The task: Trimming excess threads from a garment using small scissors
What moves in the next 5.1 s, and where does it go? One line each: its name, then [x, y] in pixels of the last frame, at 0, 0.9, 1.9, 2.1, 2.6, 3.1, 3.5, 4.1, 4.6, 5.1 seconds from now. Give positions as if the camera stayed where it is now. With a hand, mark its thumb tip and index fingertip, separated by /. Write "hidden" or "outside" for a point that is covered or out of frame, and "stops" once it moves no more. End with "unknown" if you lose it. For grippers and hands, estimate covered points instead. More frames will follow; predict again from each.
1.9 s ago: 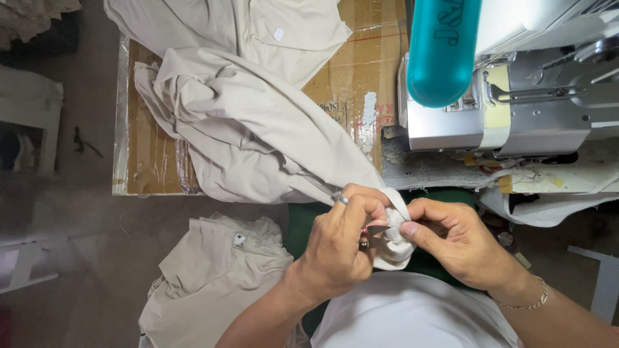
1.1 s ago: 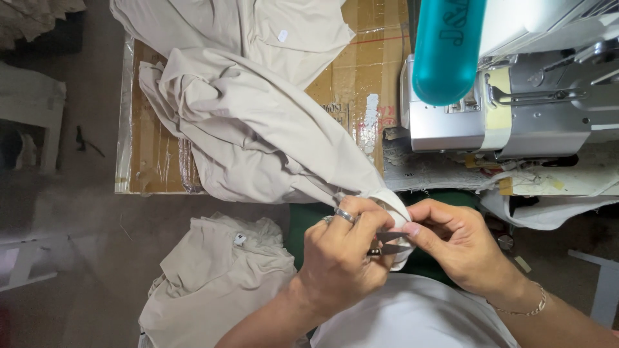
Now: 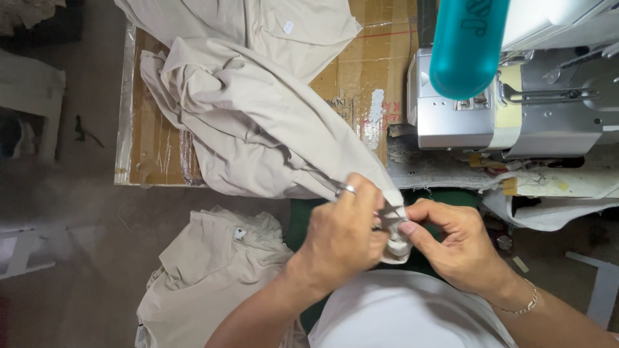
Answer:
small metal thread snips: [383, 217] [349, 209] [348, 205] [322, 210] [358, 236] [365, 232] [364, 232] [321, 213] [347, 207] [349, 205]
left hand: [382, 223]/[377, 206] [375, 209]/[378, 213] [371, 207]/[364, 216] [335, 208]/[330, 187] [356, 246]/[367, 246] [366, 240]/[375, 238] [365, 238]/[373, 239] [340, 204]/[347, 203] [372, 215]/[371, 212] [376, 214]/[380, 214]
right hand: [402, 225]/[395, 225] [459, 217]/[450, 224] [390, 215]/[385, 224] [390, 217]/[387, 226] [387, 220]/[382, 224] [388, 221]/[381, 226] [388, 220]/[379, 225] [386, 220]/[380, 223] [445, 225]/[437, 240] [391, 215]/[385, 205]

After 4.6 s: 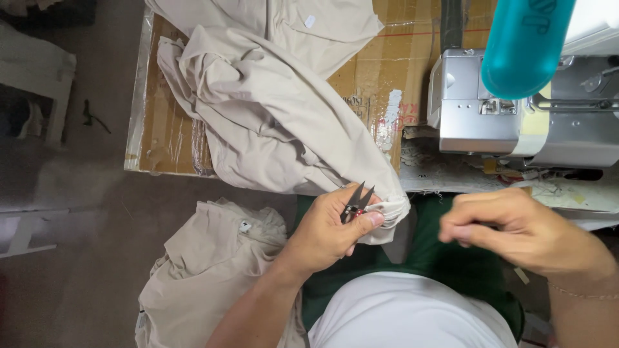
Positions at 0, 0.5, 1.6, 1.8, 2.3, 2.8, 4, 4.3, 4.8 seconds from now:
small metal thread snips: [354, 206] [356, 205] [356, 204] [355, 203] [358, 226] hidden [394, 206] [373, 199] [386, 212]
left hand: [380, 216]/[378, 213] [383, 215]/[388, 215] [384, 215]/[387, 219] [383, 212]/[381, 216] [381, 215]/[385, 206] [409, 235]/[400, 205] [392, 196]/[402, 192] [385, 191]/[382, 188] [418, 240]/[403, 221]
right hand: [454, 230]/[445, 244] [400, 217]/[394, 206] [405, 210]/[405, 216] [412, 207]/[410, 212] [435, 201]/[408, 205] [430, 212]/[420, 223] [432, 217]/[426, 188] stops

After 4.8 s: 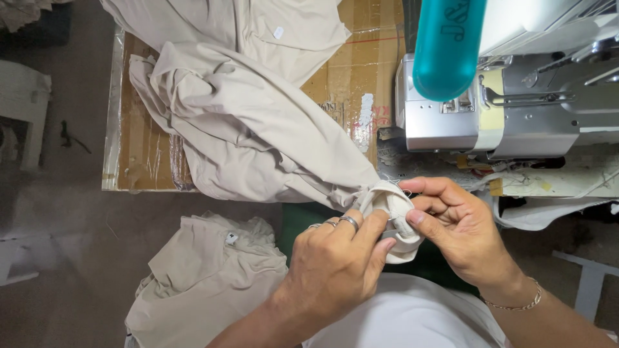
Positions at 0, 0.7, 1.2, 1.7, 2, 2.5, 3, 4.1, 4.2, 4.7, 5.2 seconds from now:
small metal thread snips: [363, 214] [380, 230] [378, 233] [378, 232] [376, 234] stops
left hand: [394, 238]/[380, 221] [392, 235]/[374, 230] [386, 236]/[380, 213] [388, 237]/[378, 222] [384, 238]/[380, 219] [383, 239]/[377, 220] [382, 239]/[378, 226] [373, 234]/[377, 222] [375, 238]/[378, 222] stops
right hand: [411, 214]/[405, 187] [404, 218]/[395, 192] [407, 215]/[401, 188] [404, 218]/[395, 191] [402, 226]/[400, 185] stops

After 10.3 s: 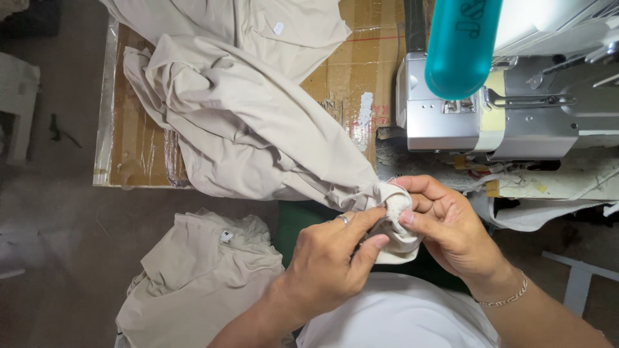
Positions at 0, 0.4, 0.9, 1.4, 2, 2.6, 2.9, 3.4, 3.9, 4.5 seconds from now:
small metal thread snips: [374, 232] [377, 231] [378, 225] [348, 203] [336, 220] [401, 240] [367, 234] [352, 248] [340, 260] [362, 214]
left hand: [382, 236]/[385, 211] [385, 237]/[384, 213] [376, 233]/[383, 226] [340, 205]/[360, 224] [379, 233]/[387, 223] [401, 233]/[421, 219] [384, 227]/[387, 231] unknown
right hand: [403, 216]/[392, 186] [402, 218]/[395, 188] [397, 222]/[391, 191] [397, 220]/[392, 188] [433, 210]/[434, 209] [420, 222]/[435, 224] [424, 215]/[441, 220] [444, 188]/[462, 189] [444, 180]/[446, 172] [460, 188]/[442, 177]

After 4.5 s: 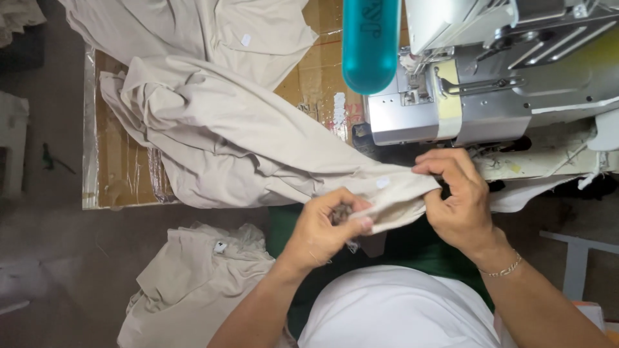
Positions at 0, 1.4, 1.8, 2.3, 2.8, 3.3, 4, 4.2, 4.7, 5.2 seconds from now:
small metal thread snips: [340, 215] [372, 247] [320, 221] [367, 248] [9, 273] [358, 229] [356, 227] [353, 228] [353, 229] [326, 212]
left hand: [371, 223]/[362, 216] [360, 219]/[378, 217] [335, 213]/[343, 207] [358, 225]/[373, 222] [92, 221]/[65, 220] [366, 233]/[353, 218] [366, 230]/[356, 216] [365, 230]/[356, 216] [366, 230]/[355, 217] [346, 216]/[339, 200]
right hand: [435, 179]/[415, 170] [385, 209]/[370, 197] [385, 204]/[372, 187] [378, 204]/[368, 189] [389, 198]/[375, 182] [391, 211]/[377, 187] [388, 213]/[376, 191] stops

